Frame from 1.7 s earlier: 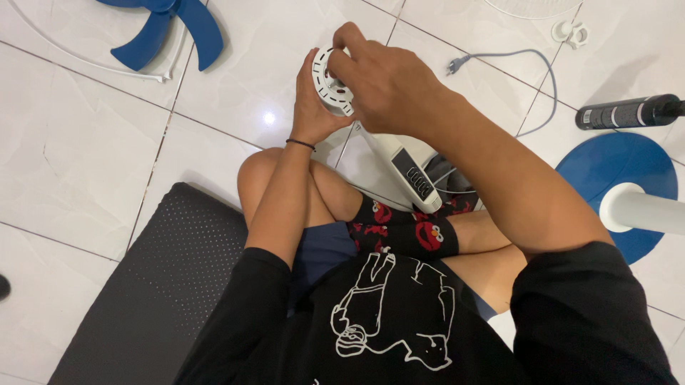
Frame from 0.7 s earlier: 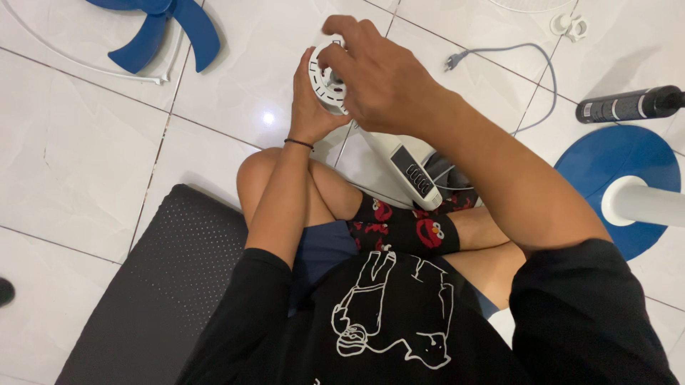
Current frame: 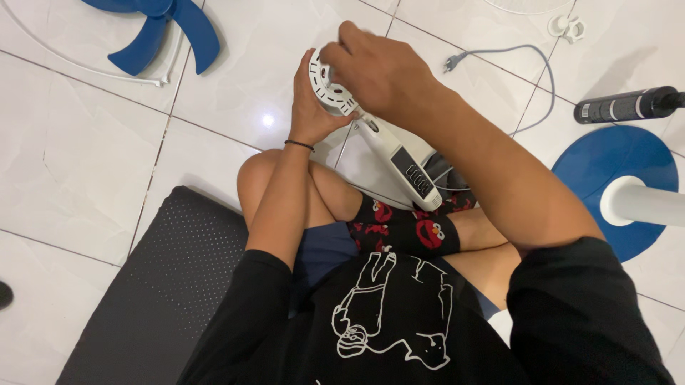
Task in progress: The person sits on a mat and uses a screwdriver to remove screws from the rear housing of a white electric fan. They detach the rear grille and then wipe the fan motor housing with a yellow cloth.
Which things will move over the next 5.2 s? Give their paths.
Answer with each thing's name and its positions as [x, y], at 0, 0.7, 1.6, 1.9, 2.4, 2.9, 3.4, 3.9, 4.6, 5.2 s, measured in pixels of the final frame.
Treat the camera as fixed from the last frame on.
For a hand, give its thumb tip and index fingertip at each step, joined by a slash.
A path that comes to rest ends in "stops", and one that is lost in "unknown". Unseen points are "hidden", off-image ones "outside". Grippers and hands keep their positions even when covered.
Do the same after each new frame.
right hand: [334, 80]/[340, 59] [342, 81]/[347, 55] [342, 78]/[335, 60] [343, 83]/[342, 55] [341, 86]/[349, 55] [336, 87]/[354, 55] [335, 84]/[362, 50] [333, 81]/[354, 57] [346, 81]/[340, 54] [338, 83]/[338, 66]

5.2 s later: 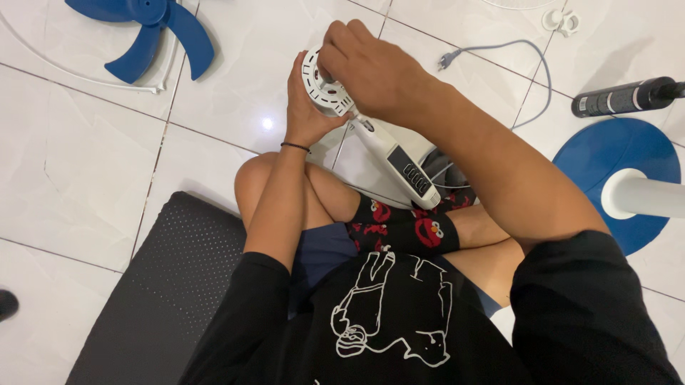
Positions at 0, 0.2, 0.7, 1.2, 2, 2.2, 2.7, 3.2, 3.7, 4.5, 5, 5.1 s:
green-handled screwdriver: hidden hidden hidden hidden hidden hidden hidden hidden hidden hidden [451, 39] [484, 63]
left hand: [353, 116]/[300, 53] [352, 116]/[301, 52] [353, 114]/[301, 52] [353, 115]/[302, 52] [350, 115]/[301, 52] [351, 119]/[298, 55] [347, 115]/[306, 60] [348, 113]/[298, 52] [349, 112]/[299, 49] [349, 115]/[300, 52] [347, 114]/[287, 61] [347, 111]/[288, 71]
right hand: [333, 81]/[333, 64] [328, 78]/[345, 54] [328, 82]/[344, 61] [334, 72]/[341, 51] [340, 85]/[347, 77] [332, 102]/[337, 93] [335, 96]/[331, 90] [346, 102]/[354, 91] [348, 94]/[341, 85] [348, 95]/[343, 83] [436, 64]/[446, 45] [458, 88]/[468, 82]

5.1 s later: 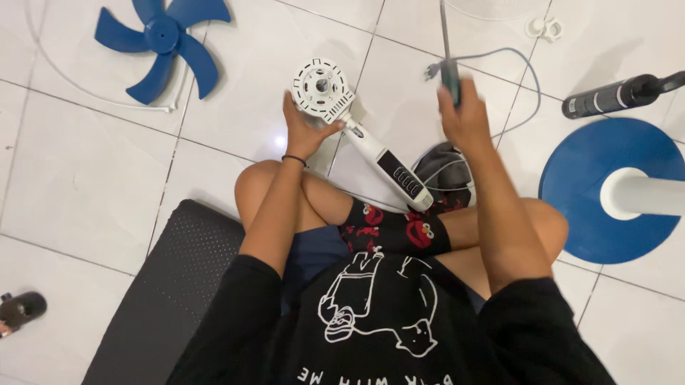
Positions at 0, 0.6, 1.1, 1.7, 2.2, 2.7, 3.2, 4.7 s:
white fan motor head with control column: [345, 121] [320, 115] [296, 79] [302, 73] [303, 71] [301, 75] [301, 86] [284, 56]
green-handled screwdriver: [448, 66] [413, 133] [501, 113] [483, 122] [483, 117] [478, 121] stops
yellow and gray cloth: [443, 171] [443, 171] [443, 171] [443, 171] [443, 171] [429, 166] [441, 158] [396, 128]
left hand: [342, 124]/[287, 92] [346, 120]/[330, 121] [322, 75]/[324, 77] [329, 61]/[320, 64] [329, 66]/[328, 73] [331, 74]/[321, 74] [328, 80]/[328, 83] [330, 83]/[330, 82]
right hand: [435, 92]/[445, 86] [412, 144]/[421, 132] [484, 118]/[496, 119] [468, 134]/[487, 134] [462, 130]/[482, 127] [424, 166]/[436, 155] [432, 162]/[446, 150] [348, 108]/[351, 90]

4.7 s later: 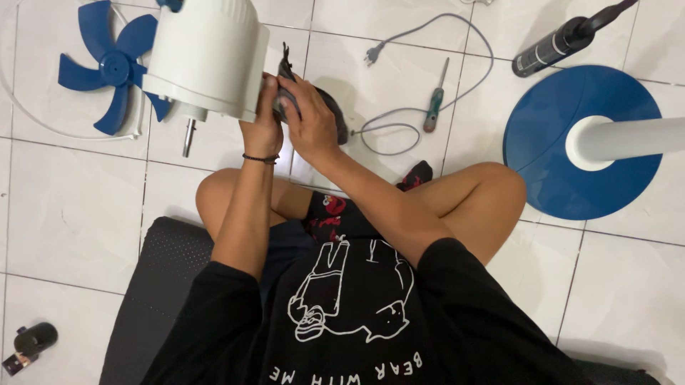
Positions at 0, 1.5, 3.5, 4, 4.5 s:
white fan motor head with control column: [219, 62] [193, 102] hidden outside outside
yellow and gray cloth: [316, 109] [376, 119] hidden [420, 11] outside
left hand: [270, 80]/[272, 79] [229, 104]/[226, 97] outside outside outside
right hand: [293, 101]/[293, 83] [401, 106]/[402, 87] unknown

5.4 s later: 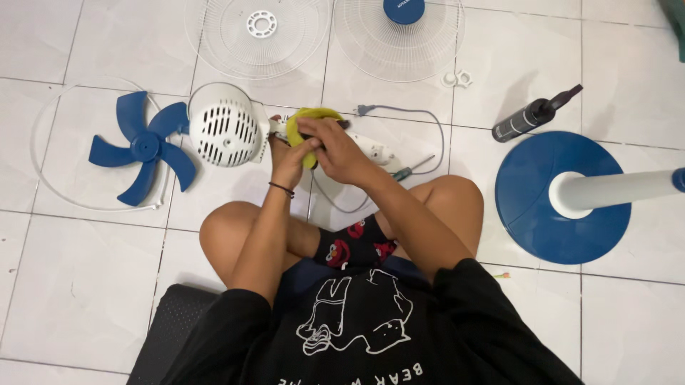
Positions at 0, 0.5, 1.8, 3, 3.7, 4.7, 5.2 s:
white fan motor head with control column: [255, 130] [231, 129] [222, 104] [230, 109] [215, 97] [189, 105] [228, 88]
yellow and gray cloth: [310, 128] [296, 120] [288, 99] [339, 133] [350, 160] [333, 123] [307, 124]
left hand: [312, 136]/[288, 115] [297, 126]/[282, 112] [273, 102]/[267, 82] [258, 106]/[261, 94] [261, 92]/[253, 91] [236, 91]/[231, 81] [278, 93]/[268, 62]
right hand: [317, 148]/[302, 120] [349, 260]/[326, 244] [295, 122]/[292, 80] [301, 136]/[293, 110] [307, 137]/[300, 113] [326, 135]/[338, 98] [297, 155]/[306, 100]

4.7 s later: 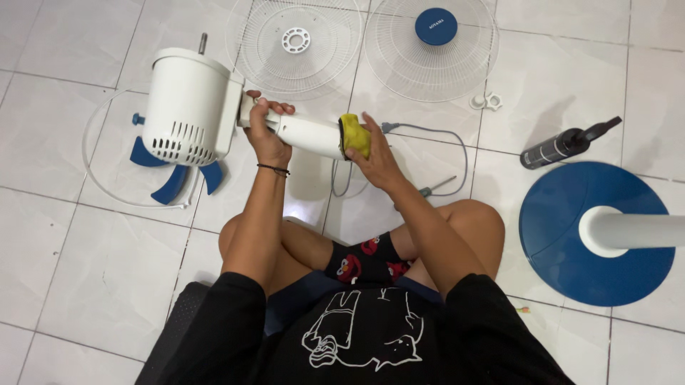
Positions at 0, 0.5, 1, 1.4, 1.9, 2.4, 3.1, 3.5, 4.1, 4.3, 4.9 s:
white fan motor head with control column: [219, 112] [257, 98] [283, 131] [289, 109] [292, 96] [313, 91] [315, 68] [325, 61] [317, 97] [326, 62] [318, 93]
yellow and gray cloth: [354, 137] [328, 136] [342, 152] [348, 154] [373, 135] [353, 122] [348, 103] [322, 98] [372, 84] [326, 102] [367, 82]
left hand: [264, 102]/[259, 92] [302, 106]/[295, 77] [253, 181]/[222, 120] [285, 123]/[241, 86] [287, 112]/[242, 74] [311, 123]/[272, 75] [317, 121]/[272, 62] [323, 133]/[282, 71] [332, 135]/[293, 75] stops
right hand: [346, 149]/[361, 114] [316, 166]/[329, 113] [331, 173]/[347, 137] [319, 167]/[343, 132] [380, 141]/[368, 138] [361, 121]/[342, 118] [314, 145]/[312, 108] [306, 136]/[297, 97] [339, 110]/[329, 79] [315, 137]/[300, 110] [341, 107]/[333, 74]

